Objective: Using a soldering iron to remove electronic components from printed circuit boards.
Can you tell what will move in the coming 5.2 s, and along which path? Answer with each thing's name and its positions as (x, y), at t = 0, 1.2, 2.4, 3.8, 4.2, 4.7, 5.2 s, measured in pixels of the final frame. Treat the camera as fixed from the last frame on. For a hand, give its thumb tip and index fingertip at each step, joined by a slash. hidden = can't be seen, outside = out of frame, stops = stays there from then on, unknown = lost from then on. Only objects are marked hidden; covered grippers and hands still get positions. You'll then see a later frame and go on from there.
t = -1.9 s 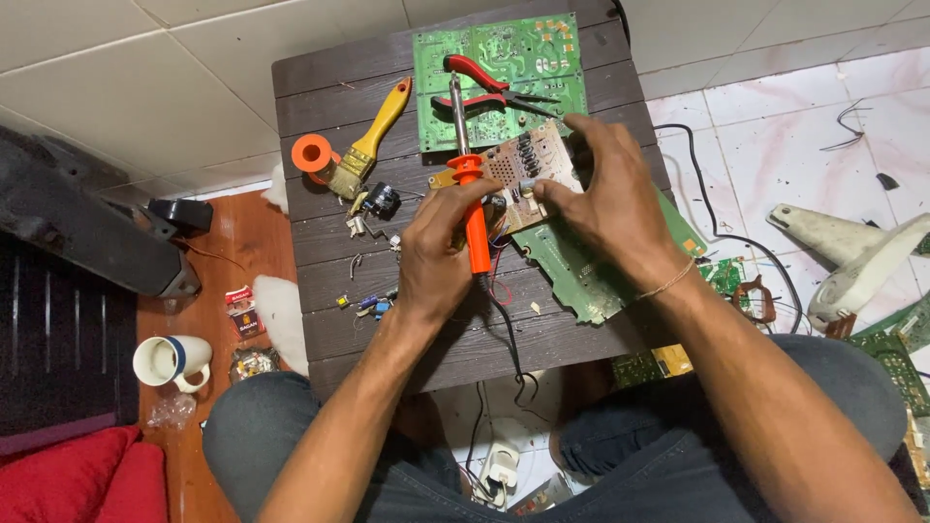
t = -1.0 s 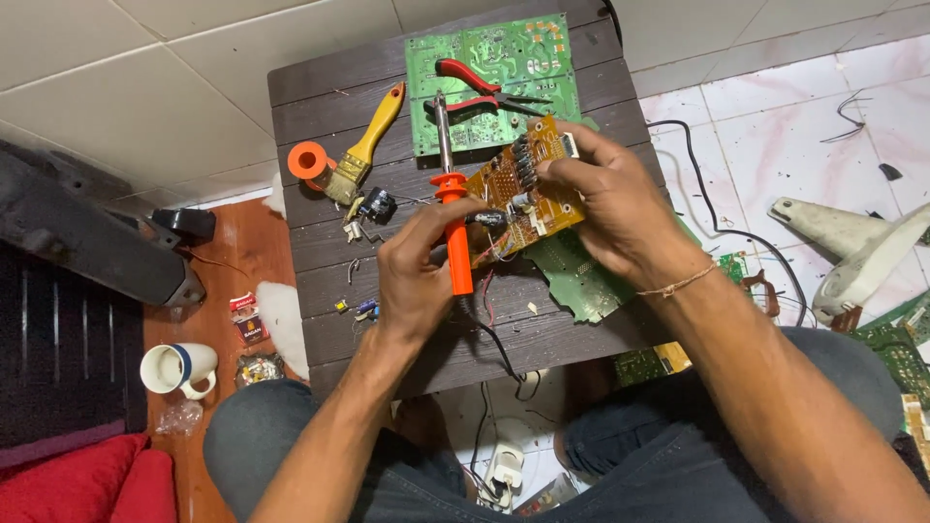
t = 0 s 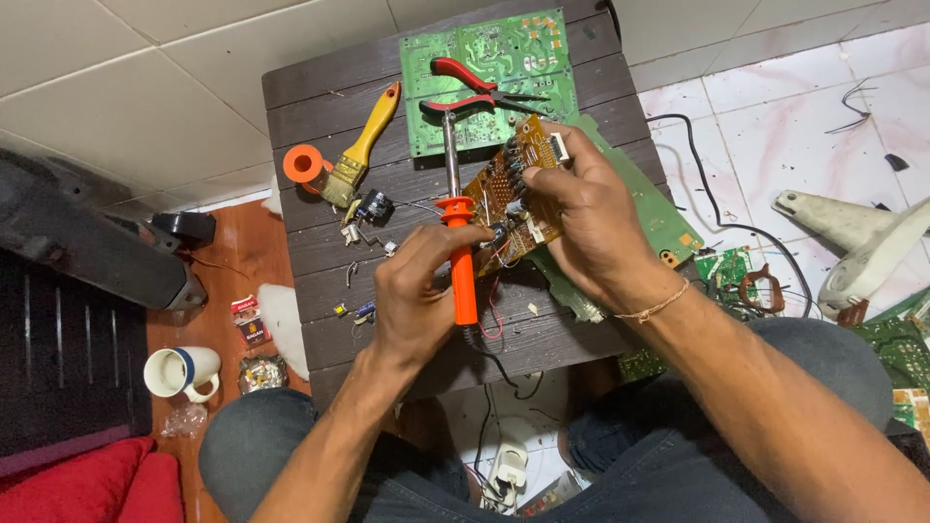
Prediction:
orange soldering iron: (459, 241) (472, 247) (470, 239) (363, 219) (369, 218) (398, 234) (391, 205)
green and brown circuit board with display: (516, 196) (528, 198) (525, 197) (426, 199) (437, 198) (452, 178) (467, 166)
left hand: (489, 267)/(491, 238) (496, 274)/(504, 249) (496, 256)/(500, 231) (410, 223)/(367, 190) (412, 227)/(372, 194) (431, 238)/(403, 193) (445, 223)/(399, 180)
right hand: (530, 182)/(535, 127) (539, 178)/(537, 126) (577, 140)/(515, 127) (443, 235)/(405, 120) (441, 236)/(424, 126) (463, 176)/(490, 152) (474, 203)/(493, 147)

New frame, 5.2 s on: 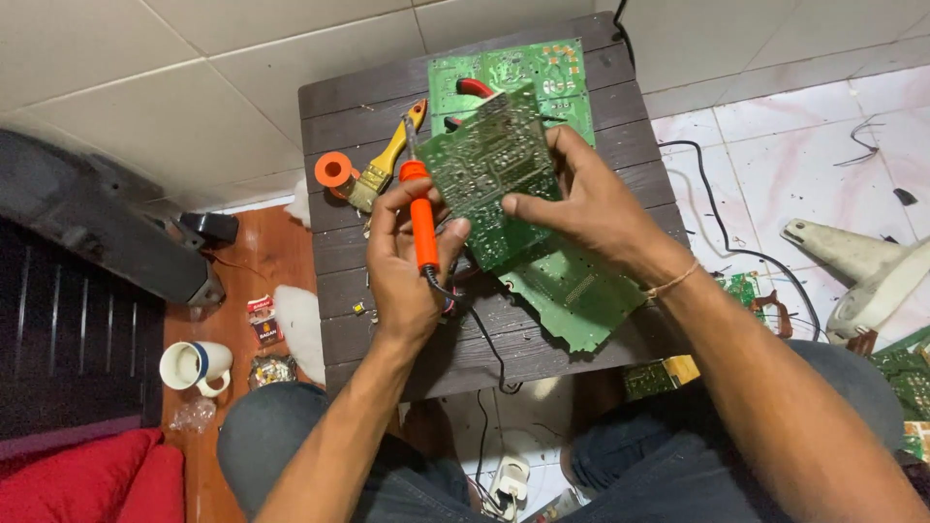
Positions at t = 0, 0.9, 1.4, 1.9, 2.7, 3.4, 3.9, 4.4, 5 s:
green and brown circuit board with display: (491, 174) (509, 183) (506, 188) (506, 183) (502, 184) (505, 188) (499, 188) (498, 188) (490, 193)
left hand: (468, 225)/(426, 184) (476, 230)/(440, 192) (471, 229)/(443, 192) (467, 228)/(441, 189) (464, 227)/(440, 185) (469, 231)/(446, 193) (465, 230)/(440, 193) (463, 231)/(438, 196) (450, 223)/(430, 183)
right hand: (495, 208)/(515, 158) (491, 236)/(518, 158) (491, 244)/(519, 160) (490, 234)/(511, 161) (486, 224)/(516, 160) (482, 239)/(530, 146) (486, 229)/(506, 154) (497, 228)/(509, 158) (517, 210)/(513, 195)

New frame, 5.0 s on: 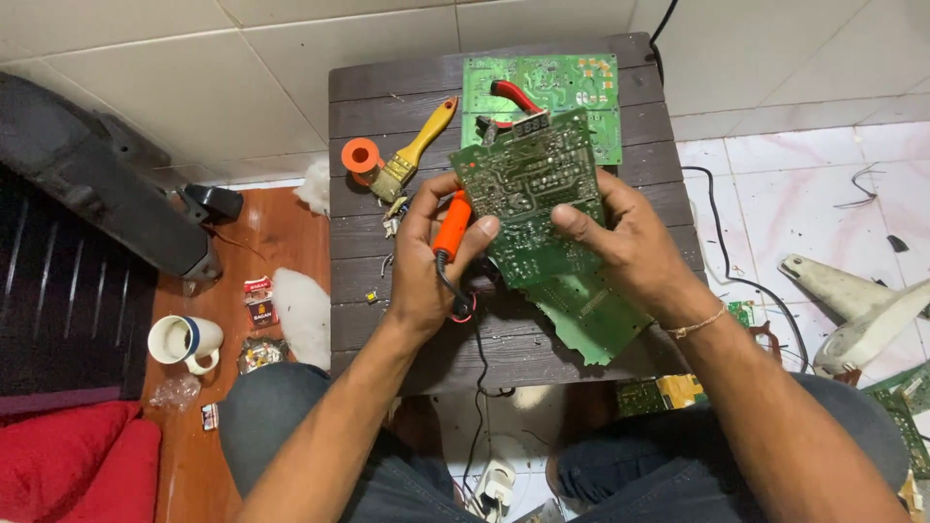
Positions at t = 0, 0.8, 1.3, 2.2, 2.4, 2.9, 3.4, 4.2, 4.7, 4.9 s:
orange soldering iron: (456, 218) (411, 181) (418, 239) (412, 217) (413, 216) (388, 204) (370, 206) (356, 202) (365, 201) (366, 200)
green and brown circuit board with display: (533, 196) (545, 190) (542, 189) (542, 193) (544, 192) (544, 195) (536, 209) (522, 208) (519, 214) (525, 219)
left hand: (494, 221)/(475, 179) (444, 207)/(431, 152) (390, 225)/(432, 215) (408, 182)/(409, 203) (410, 182)/(412, 204) (367, 168)/(383, 189) (352, 168)/(374, 192) (335, 166)/(357, 187) (346, 167)/(366, 185) (350, 165)/(372, 186)
right hand: (557, 216)/(553, 201) (560, 192)/(547, 174) (568, 190)/(551, 180) (569, 195)/(558, 170) (571, 194)/(559, 170) (568, 198)/(559, 180) (547, 240)/(553, 204) (533, 227)/(549, 200) (539, 259)/(562, 222) (537, 265)/(557, 245)

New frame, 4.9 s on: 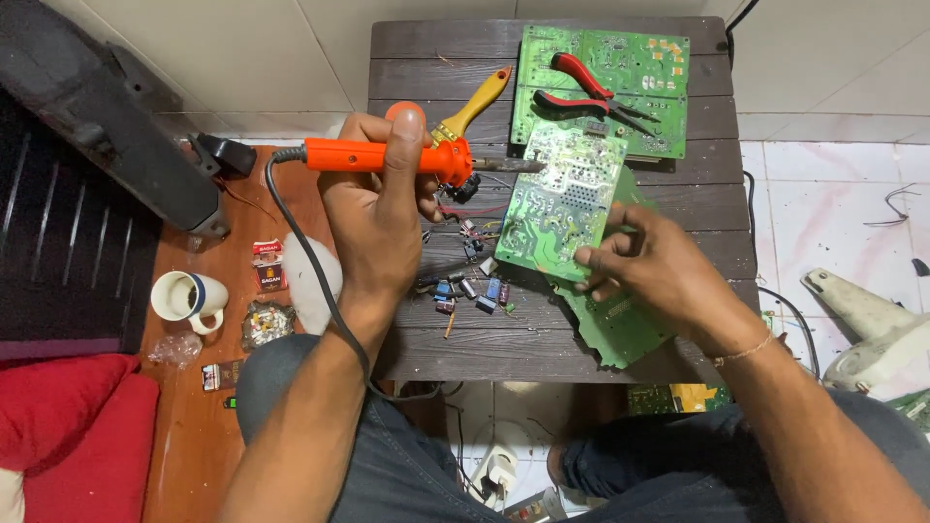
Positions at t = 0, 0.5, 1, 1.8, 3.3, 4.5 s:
orange soldering iron: (418, 158) (411, 159) (328, 129) (243, 115) (305, 133) (447, 176)
left hand: (409, 116)/(425, 143) (400, 118)/(417, 145) (304, 95)/(332, 121) (182, 91)/(253, 104) (251, 102)/(311, 118) (447, 145)/(440, 169)
right hand: (578, 249)/(596, 230) (580, 273)/(608, 270) (583, 260)/(606, 260) (490, 144)/(512, 147) (555, 153)/(544, 108) (579, 181)/(587, 180)

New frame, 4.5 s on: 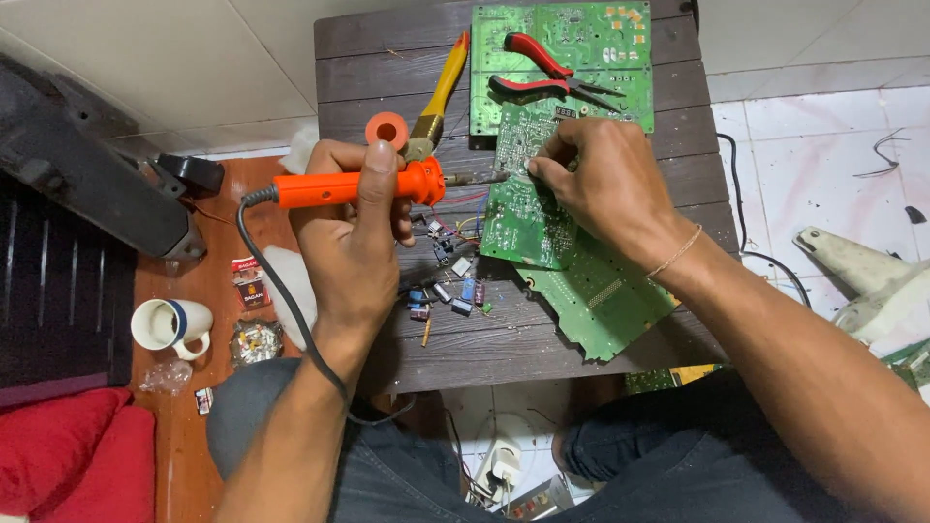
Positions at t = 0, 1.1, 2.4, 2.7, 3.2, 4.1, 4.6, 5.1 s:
orange soldering iron: (389, 185) (407, 195) (438, 195) (435, 193) (436, 195) (444, 197) (447, 200) (447, 207)
left hand: (383, 154)/(384, 177) (409, 174)/(402, 189) (443, 173)/(434, 192) (442, 172)/(434, 188) (446, 173)/(435, 190) (454, 177)/(442, 189) (461, 181)/(445, 193) (463, 194)/(447, 191)
right hand: (540, 170)/(548, 168) (541, 157)/(541, 145) (546, 153)/(548, 139) (550, 148)/(551, 137) (550, 151)/(549, 137) (546, 150)/(550, 138) (544, 152)/(548, 143) (545, 155)/(549, 146)

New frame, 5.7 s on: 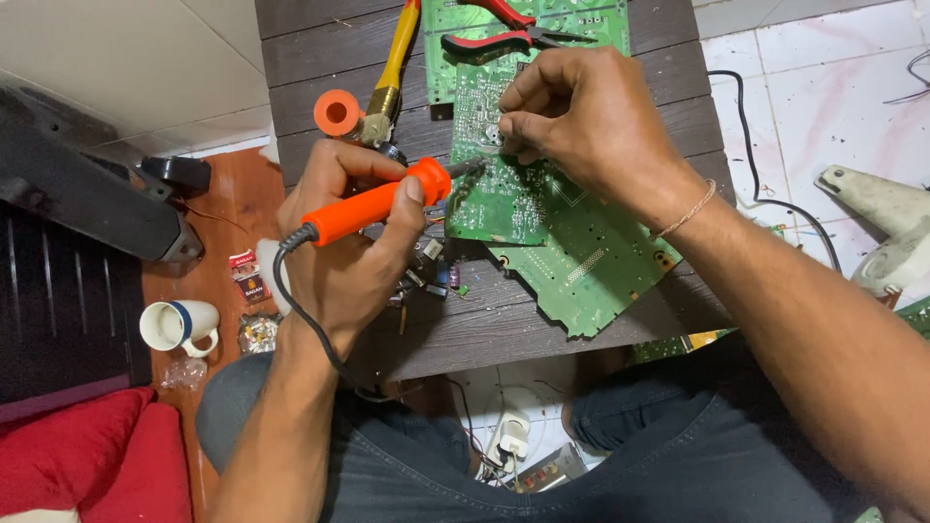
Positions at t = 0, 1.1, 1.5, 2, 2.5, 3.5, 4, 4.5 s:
right hand: (506, 125)/(511, 115) (503, 129)/(508, 121) (502, 127)/(507, 119) (498, 128)/(506, 121) (500, 128)/(504, 124) (491, 133)/(498, 129) stops

